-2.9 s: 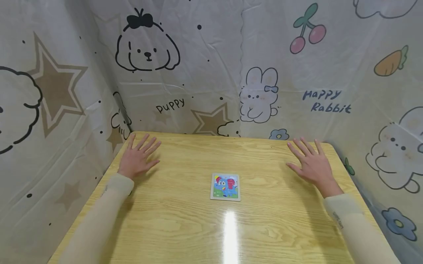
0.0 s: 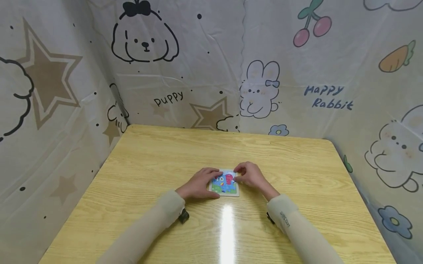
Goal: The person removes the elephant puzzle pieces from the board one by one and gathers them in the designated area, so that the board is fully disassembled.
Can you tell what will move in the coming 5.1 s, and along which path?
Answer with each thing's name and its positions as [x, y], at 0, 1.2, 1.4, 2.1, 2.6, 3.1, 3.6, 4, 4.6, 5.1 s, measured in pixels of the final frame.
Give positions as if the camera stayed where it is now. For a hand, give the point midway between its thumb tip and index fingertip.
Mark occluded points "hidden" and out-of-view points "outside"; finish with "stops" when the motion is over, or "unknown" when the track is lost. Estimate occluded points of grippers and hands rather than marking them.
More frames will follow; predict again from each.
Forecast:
white and red corner puzzle piece: [232, 176] [232, 176] [232, 176] [232, 176] [232, 176] [232, 175] [232, 174] [232, 174] [233, 173] [240, 167]
right hand: [233, 174] [233, 174] [233, 174] [233, 173] [233, 173] [232, 173] [232, 173] [232, 173] [233, 171] [240, 165]

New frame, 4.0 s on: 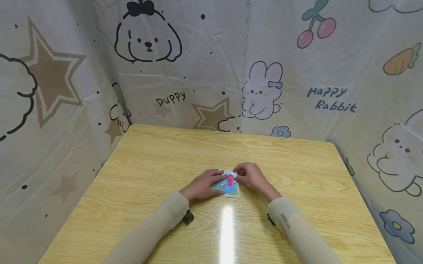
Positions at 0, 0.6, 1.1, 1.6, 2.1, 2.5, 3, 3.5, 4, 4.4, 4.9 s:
white and red corner puzzle piece: [233, 175] [234, 174] [241, 168] [249, 164] stops
right hand: [233, 174] [235, 172] [241, 166] [249, 162] [252, 161] [252, 162] [251, 162] [251, 163] [252, 162] [247, 166] [237, 177]

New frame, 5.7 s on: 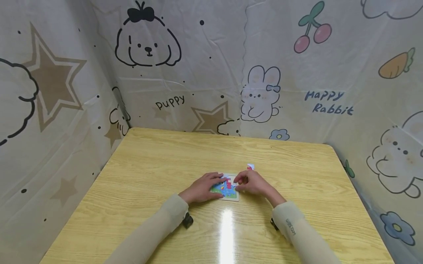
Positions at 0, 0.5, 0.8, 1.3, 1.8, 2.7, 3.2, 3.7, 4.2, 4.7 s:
red and blue edge puzzle piece: [231, 186] [231, 186] [231, 186] [231, 186] [231, 186] [231, 186] [232, 186] [232, 184] [239, 179] [254, 171]
right hand: [234, 184] [235, 185] [234, 185] [234, 185] [233, 185] [232, 186] [232, 185] [233, 184] [240, 179] [255, 170]

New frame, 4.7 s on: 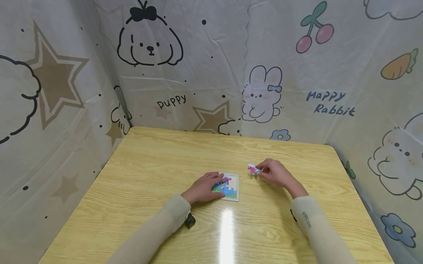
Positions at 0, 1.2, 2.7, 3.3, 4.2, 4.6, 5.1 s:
red and blue edge puzzle piece: [254, 171] [266, 168] stops
right hand: [256, 170] [266, 167] [266, 167] [262, 175] [233, 189] [232, 190] [232, 192]

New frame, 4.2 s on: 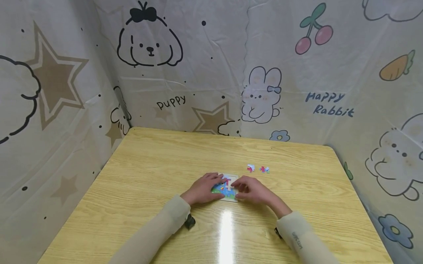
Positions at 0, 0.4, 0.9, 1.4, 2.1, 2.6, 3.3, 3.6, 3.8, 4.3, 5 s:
blue and green corner puzzle piece: [232, 194] [232, 194] [232, 194] [232, 194] [232, 194] [232, 193] [234, 192] [236, 190] [237, 189] [245, 183] [265, 176]
right hand: [233, 189] [231, 190] [231, 192] [231, 192] [231, 193] [232, 193] [232, 191] [235, 188] [236, 187] [243, 182] [263, 174]

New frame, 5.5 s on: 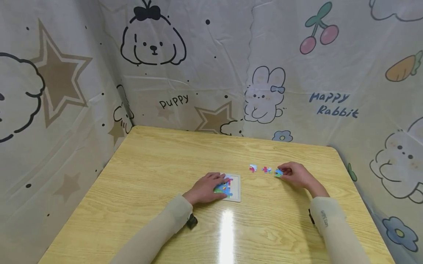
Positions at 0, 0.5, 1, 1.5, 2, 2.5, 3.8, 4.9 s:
right hand: [277, 171] [280, 170] [279, 170] [279, 170] [279, 170] [271, 166] [231, 175] [229, 176]

